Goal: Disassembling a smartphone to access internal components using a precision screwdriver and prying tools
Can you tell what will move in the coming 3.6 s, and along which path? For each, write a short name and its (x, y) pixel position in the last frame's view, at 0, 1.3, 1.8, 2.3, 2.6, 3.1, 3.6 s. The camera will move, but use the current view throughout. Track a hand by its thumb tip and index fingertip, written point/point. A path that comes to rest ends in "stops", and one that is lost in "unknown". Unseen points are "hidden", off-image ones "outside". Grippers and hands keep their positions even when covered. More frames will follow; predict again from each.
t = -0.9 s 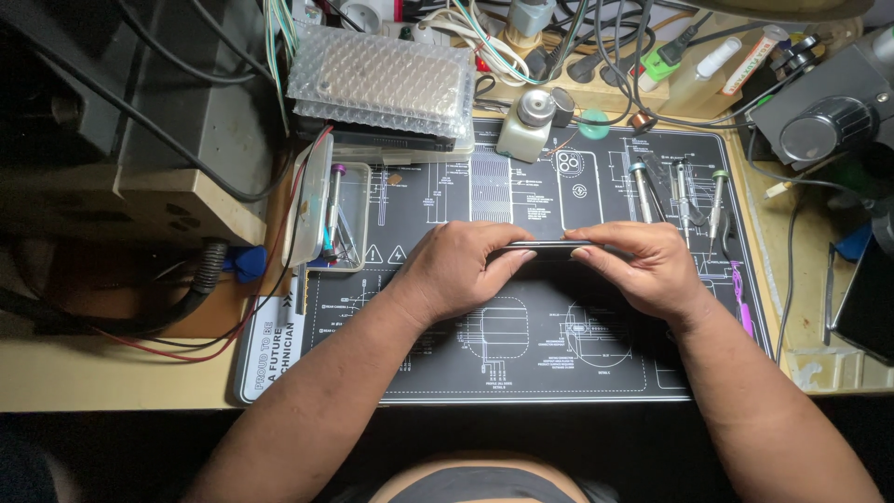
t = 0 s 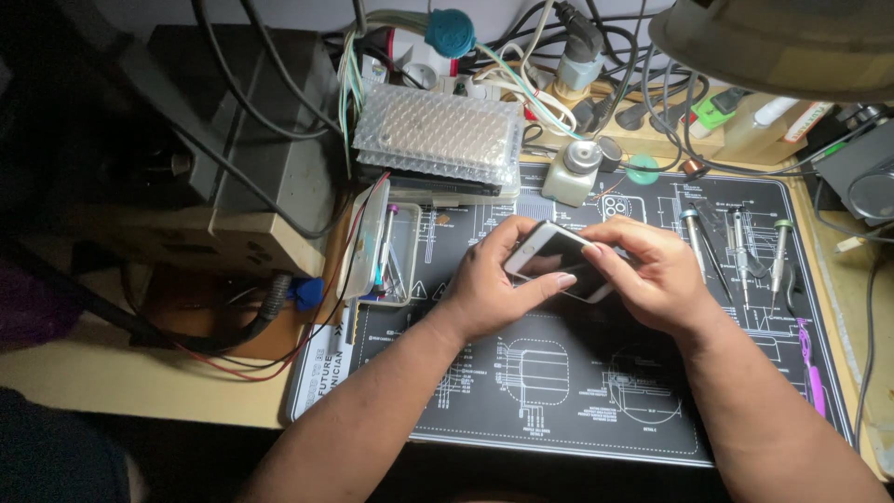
white smartphone: (566, 261) (577, 271) (574, 269) (574, 267) (579, 276) stops
left hand: (564, 283)/(550, 239) (558, 282)/(567, 265) (556, 287)/(564, 262) (538, 258)/(556, 238) (563, 326)/(565, 241) stops
right hand: (589, 248)/(576, 242) (617, 287)/(596, 267) (616, 287)/(596, 269) (616, 307)/(593, 235) (613, 317)/(594, 248) (611, 320)/(590, 257) (610, 320)/(589, 255)

